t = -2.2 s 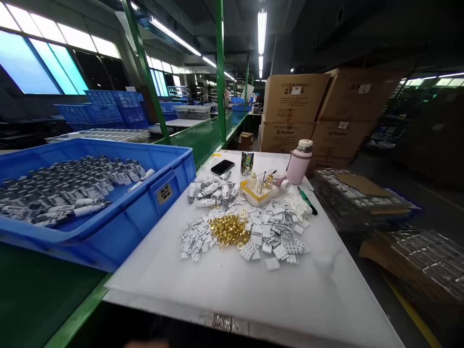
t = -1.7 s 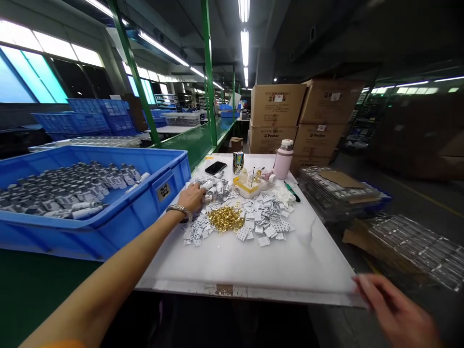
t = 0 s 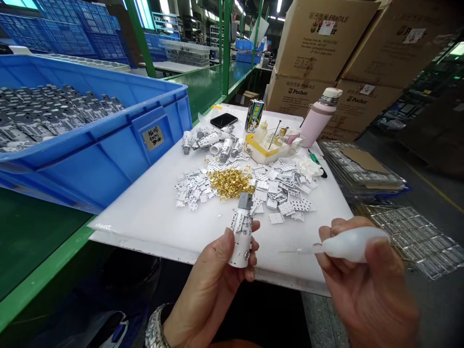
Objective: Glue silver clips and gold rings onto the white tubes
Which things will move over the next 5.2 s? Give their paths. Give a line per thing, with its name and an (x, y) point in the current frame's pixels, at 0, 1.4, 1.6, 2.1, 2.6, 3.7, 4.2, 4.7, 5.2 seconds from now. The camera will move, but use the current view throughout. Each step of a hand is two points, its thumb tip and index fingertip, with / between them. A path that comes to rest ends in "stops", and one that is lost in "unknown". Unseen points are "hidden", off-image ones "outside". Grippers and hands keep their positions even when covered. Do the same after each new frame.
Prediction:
white tube with grey tip: (241, 232) (248, 237) (248, 237) (246, 235) (247, 236) (202, 230) (202, 234) (225, 229) (231, 226)
translucent glue bottle: (353, 245) (337, 250) (337, 250) (361, 265) (341, 264) (323, 217) stops
gold ring: hidden hidden hidden hidden hidden hidden hidden (262, 227) (259, 237)
left hand: (231, 228)/(253, 224) (242, 236)/(259, 229) (242, 235)/(258, 228) (240, 233)/(257, 228) (241, 234)/(257, 229) (195, 225)/(211, 220) (197, 229)/(210, 220) (219, 227)/(231, 217) (234, 228)/(240, 213)
right hand: (370, 232)/(341, 234) (326, 238)/(313, 237) (324, 239)/(312, 238) (355, 254)/(336, 246) (330, 248)/(318, 247) (336, 222)/(345, 215) (240, 199)/(237, 207) (264, 231)/(265, 221) (261, 245)/(259, 236)

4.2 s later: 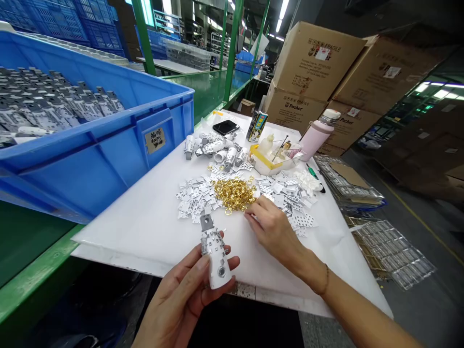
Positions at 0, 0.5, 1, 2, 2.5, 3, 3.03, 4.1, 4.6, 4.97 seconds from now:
white tube with grey tip: (215, 253) (241, 249) (248, 246) (242, 245) (243, 243) (239, 232) (238, 233) (239, 234) (236, 239) (237, 229)
gold ring: hidden (281, 247) (277, 259) (262, 263) (254, 259) hidden hidden (245, 254) (244, 252) (244, 250)
thin black stick: (280, 149) (280, 149) (280, 149) (280, 149) (280, 149) (280, 148) (278, 149) (324, 129) (282, 146) (286, 149)
left hand: (211, 248)/(222, 237) (235, 246)/(246, 235) (253, 248)/(255, 230) (251, 257)/(246, 238) (245, 245)/(242, 228) (256, 241)/(229, 215) (254, 240)/(227, 214) (257, 246)/(233, 212) (251, 247)/(228, 219) (251, 239)/(235, 215)
right hand: (250, 214)/(248, 221) (283, 253)/(283, 242) (279, 268)/(279, 258) (266, 270)/(266, 263) (306, 246)/(300, 236) (284, 132)/(287, 133) (283, 132)/(286, 133) (337, 123)/(328, 133) (284, 134)/(287, 134) (385, 254)/(411, 246)

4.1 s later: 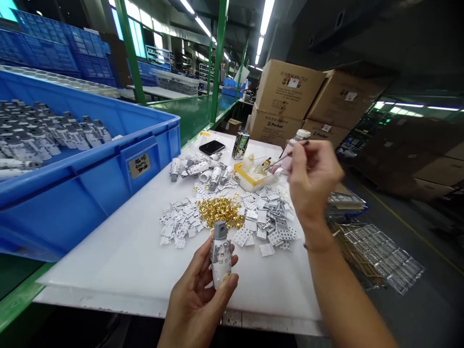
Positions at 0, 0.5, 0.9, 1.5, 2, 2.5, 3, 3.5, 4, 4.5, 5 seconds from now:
white tube with grey tip: (221, 257) (217, 263) (218, 252) (237, 270) (243, 278) stops
translucent glue bottle: (313, 250) (313, 250) (313, 250) (331, 271) (331, 283) (327, 287) (327, 289) (347, 308) (335, 302) (347, 312) (341, 316)
gold ring: (227, 277) (226, 275) (225, 273) (231, 294) (239, 307) (238, 308) (238, 308) (237, 308) (239, 308) (238, 307) (239, 303)
thin black stick: (286, 156) (260, 166) (262, 170) stops
left hand: (237, 267)/(217, 234) (230, 270)/(211, 242) (231, 261)/(218, 237) (236, 261)/(240, 251) (242, 266)/(245, 260) (242, 268)/(246, 264) (242, 268)/(247, 265) (242, 267)/(239, 260) (241, 268)/(246, 266) (242, 269)/(245, 265) (241, 267)/(248, 260)
right hand: (295, 150)/(291, 158) (261, 156)/(265, 156) (352, 262)/(371, 253) (339, 258)/(324, 267) (321, 276)/(312, 275) (314, 277)/(309, 276) (313, 278)/(308, 278) (340, 296)/(326, 289) (324, 292)/(316, 286) (336, 301)/(326, 293) (328, 303)/(321, 296)

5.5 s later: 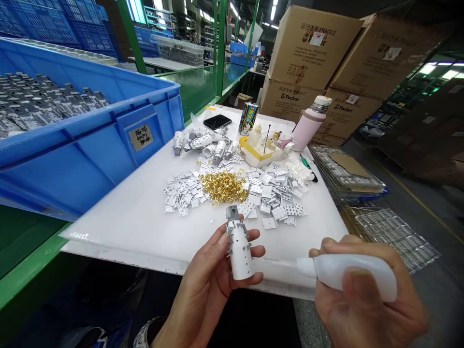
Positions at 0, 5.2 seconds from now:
translucent glue bottle: (352, 276) (332, 215)
left hand: (231, 235)/(244, 220) (248, 241)/(231, 216)
right hand: (347, 266)/(329, 257) (305, 208)/(297, 209)

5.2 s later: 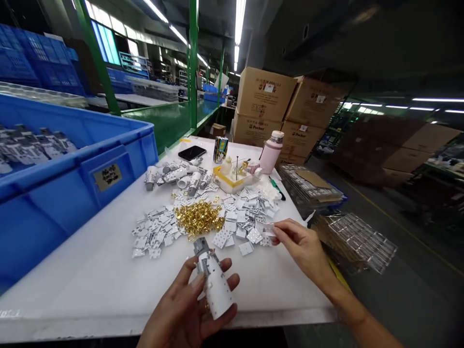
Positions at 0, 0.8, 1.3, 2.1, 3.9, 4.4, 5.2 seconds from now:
white tube with grey tip: (213, 279) (217, 281) (219, 287) (225, 306) hidden hidden (197, 279)
gold ring: hidden (214, 305) (213, 320) (215, 323) hidden hidden hidden
flat silver clip: (269, 230) (243, 273) (245, 267) (226, 297) hidden hidden (191, 307)
left hand: (222, 274)/(207, 249) (213, 270)/(217, 263) (214, 275)/(220, 264) (221, 280)/(236, 279) unknown
right hand: (274, 229)/(268, 231) (257, 278)/(249, 270) (251, 268)/(250, 261) (249, 298)/(231, 294) unknown

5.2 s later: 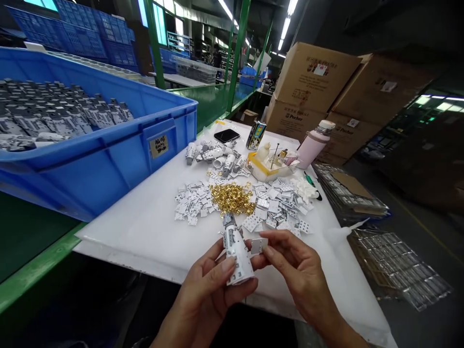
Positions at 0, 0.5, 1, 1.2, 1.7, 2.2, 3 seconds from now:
white tube with grey tip: (236, 251) (251, 256) (253, 257) (252, 257) (252, 259) (248, 261) (245, 260)
flat silver clip: (231, 274) (247, 277) (250, 275) (251, 275) (248, 281) (241, 286) hidden
flat silver clip: (259, 246) (275, 251) (264, 259) (262, 259) (262, 265) (259, 270) (255, 269)
left hand: (238, 254)/(244, 236) (248, 258)/(261, 244) (252, 257)/(262, 247) (251, 257)/(261, 248) (254, 260)/(260, 247) (250, 263)/(257, 252) (251, 268)/(259, 241)
right hand: (265, 249)/(262, 236) (290, 259)/(287, 251) (283, 274)/(271, 262) (285, 278)/(269, 264) (285, 287)/(264, 278) (280, 292)/(260, 286) (283, 295)/(254, 282)

